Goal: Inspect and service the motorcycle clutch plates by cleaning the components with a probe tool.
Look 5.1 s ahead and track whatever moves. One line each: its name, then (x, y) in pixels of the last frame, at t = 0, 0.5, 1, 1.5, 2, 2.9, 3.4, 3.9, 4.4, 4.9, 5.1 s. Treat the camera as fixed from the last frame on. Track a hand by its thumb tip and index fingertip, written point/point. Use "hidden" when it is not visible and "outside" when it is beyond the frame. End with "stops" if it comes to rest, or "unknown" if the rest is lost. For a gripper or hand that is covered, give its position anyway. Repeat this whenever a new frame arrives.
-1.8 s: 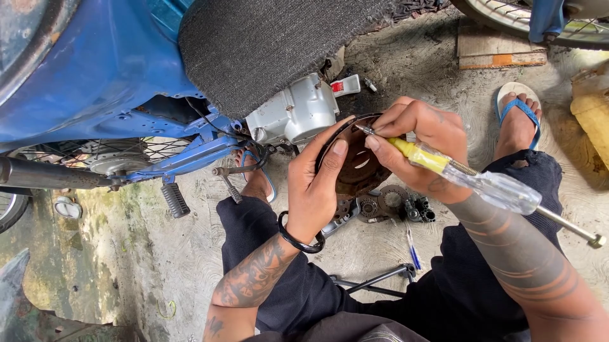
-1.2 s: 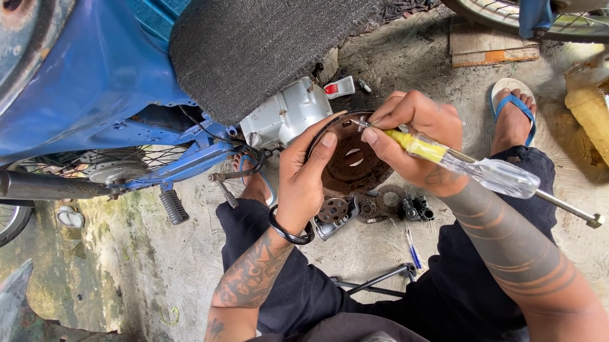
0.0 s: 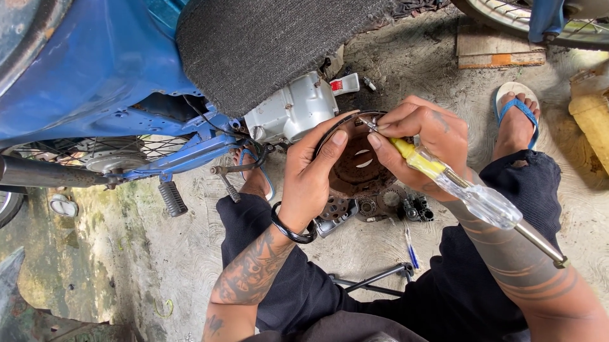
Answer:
yellow and clear tester screwdriver probe: (453, 183) (463, 176) (463, 167) (460, 173) (456, 173) (448, 184) (442, 188) (451, 183) (450, 185) (421, 198) (423, 203)
left hand: (343, 132)/(354, 110) (342, 134)/(352, 110) (342, 136)/(351, 113) (341, 133)/(350, 111) (340, 132)/(350, 112) (340, 135)/(349, 112) (344, 136)/(352, 111) (341, 134)/(346, 106) (342, 136)/(346, 108) (340, 138)/(341, 108) (334, 136)/(336, 108)
right hand: (368, 132)/(385, 134) (370, 133)/(382, 135) (368, 132)/(381, 133) (370, 130)/(379, 132) (371, 130)/(382, 133) (365, 132)/(377, 134) (359, 139)/(372, 139) (380, 123)/(387, 124) (378, 125)/(388, 127) (367, 133)/(376, 139) (362, 141)/(372, 147)

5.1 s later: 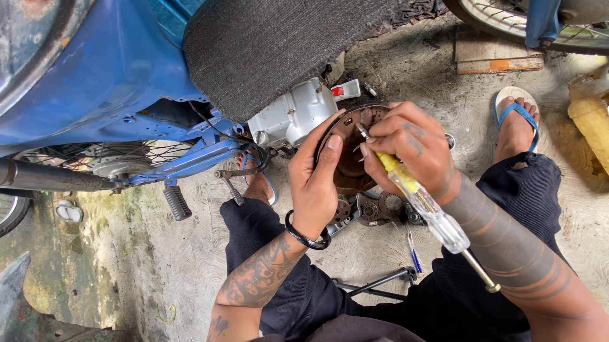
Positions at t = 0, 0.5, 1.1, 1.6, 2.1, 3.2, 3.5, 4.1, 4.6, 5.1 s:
left hand: (336, 137)/(337, 111) (334, 138)/(335, 111) (335, 134)/(337, 106) (339, 139)/(346, 112) (344, 141)/(351, 113) (337, 137)/(341, 110) (339, 142)/(344, 116) (335, 145)/(337, 119) (331, 148)/(334, 121) (332, 150)/(337, 126)
right hand: (362, 143)/(372, 149) (364, 141)/(374, 147) (366, 140)/(377, 145) (373, 150)/(392, 150) (375, 139)/(394, 140) (366, 130)/(378, 134) (365, 138)/(377, 145) (364, 133)/(378, 140) (367, 135)/(377, 144) (362, 139)/(372, 148)

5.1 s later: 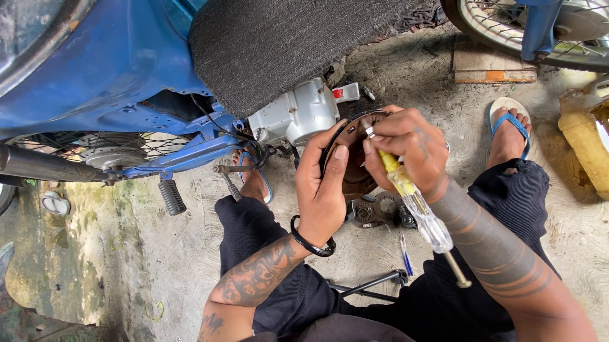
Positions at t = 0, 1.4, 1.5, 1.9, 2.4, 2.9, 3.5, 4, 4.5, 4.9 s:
yellow and clear tester screwdriver probe: (413, 199) (415, 203) (427, 201) (423, 203) (429, 205) stops
left hand: (337, 148)/(342, 125) (343, 151)/(349, 132) (343, 151)/(350, 133) (349, 149)/(355, 130) (347, 152)/(353, 132) (346, 151)/(354, 133) (347, 150)/(354, 134) (346, 150)/(350, 126) (342, 149)/(343, 125) (338, 146)/(342, 127)
right hand: (366, 139)/(376, 147) (366, 145)/(381, 151) (372, 143)/(387, 148) (367, 146)/(382, 153) (367, 147)/(385, 153) (370, 145)/(386, 150) (372, 144)/(387, 150) (358, 155)/(374, 159) (360, 156)/(374, 162) (370, 145)/(381, 153)

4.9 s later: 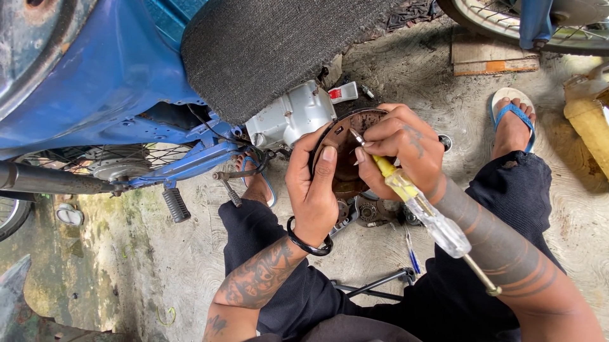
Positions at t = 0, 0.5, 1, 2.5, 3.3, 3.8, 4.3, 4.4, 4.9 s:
rusty round clutch plate: (351, 153) (353, 155) (351, 155) (360, 281) (382, 282) (375, 255) (358, 186) stops
yellow and clear tester screwdriver probe: (419, 205) (418, 201) (421, 203) (417, 327) (430, 334) (447, 283) (503, 231) (515, 219) (417, 245)
left hand: (327, 149)/(330, 130) (330, 150)/(333, 127) (328, 149)/(330, 126) (334, 266)/(341, 255) (354, 254)/(380, 262) (358, 227)/(381, 228) (327, 166)/(352, 158) (322, 166)/(347, 151) (334, 180)/(354, 184)
right hand: (357, 147)/(369, 155) (362, 141)/(371, 149) (359, 148)/(372, 155) (361, 279)/(376, 277) (384, 290)/(401, 286) (403, 246)/(408, 241) unknown

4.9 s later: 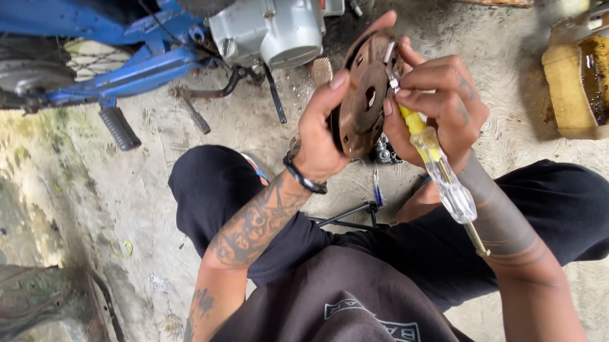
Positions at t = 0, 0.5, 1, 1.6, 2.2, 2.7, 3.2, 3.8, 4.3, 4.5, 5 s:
rusty round clutch plate: (366, 95) (385, 94) (378, 101) (388, 120) (383, 128) (383, 125) (385, 124) (389, 118) (387, 119) (388, 117) (393, 117)
yellow and clear tester screwdriver probe: (437, 163) (441, 175) (427, 191) (426, 213) (437, 215) (434, 202) (436, 199) (444, 190) (444, 192) (446, 186) (458, 190)
left hand: (344, 84)/(368, 91) (364, 91)/(414, 15) (356, 111)/(414, 27) (363, 139)/(424, 55) (348, 127)/(428, 61) (352, 121)/(434, 43) (355, 122)/(439, 39) (364, 113)/(431, 31) (372, 115)/(431, 32) (374, 110)/(430, 30) (381, 113)/(435, 29)
right hand: (389, 95)/(404, 97) (402, 90)/(414, 99) (387, 111)/(400, 116) (380, 143)/(397, 140) (387, 140)/(398, 143) (388, 126)/(400, 126) (386, 126)/(399, 123) (403, 109)/(420, 113) (399, 114)/(416, 114) (404, 106)/(415, 110) (405, 113)/(425, 116)

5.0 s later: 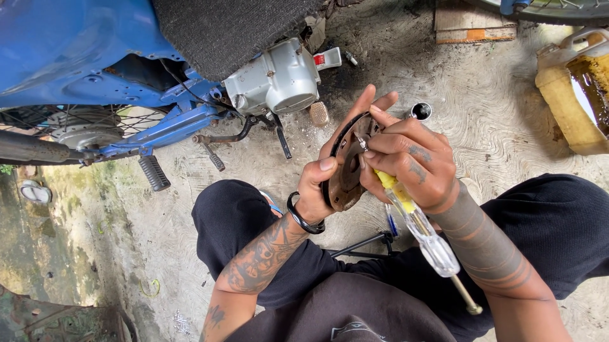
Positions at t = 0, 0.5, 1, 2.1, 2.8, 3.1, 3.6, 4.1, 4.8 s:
yellow and clear tester screwdriver probe: (414, 218) (395, 222) (403, 216) (404, 217) (413, 224) (400, 222) (404, 221) (405, 218) (406, 214)
left hand: (333, 161)/(374, 93) (343, 154)/(365, 93) (342, 151)/(360, 92) (332, 156)/(363, 91) (336, 157)/(365, 90) (336, 156)/(363, 90) (334, 155)/(365, 92) (329, 160)/(366, 93) (335, 159)/(370, 94)

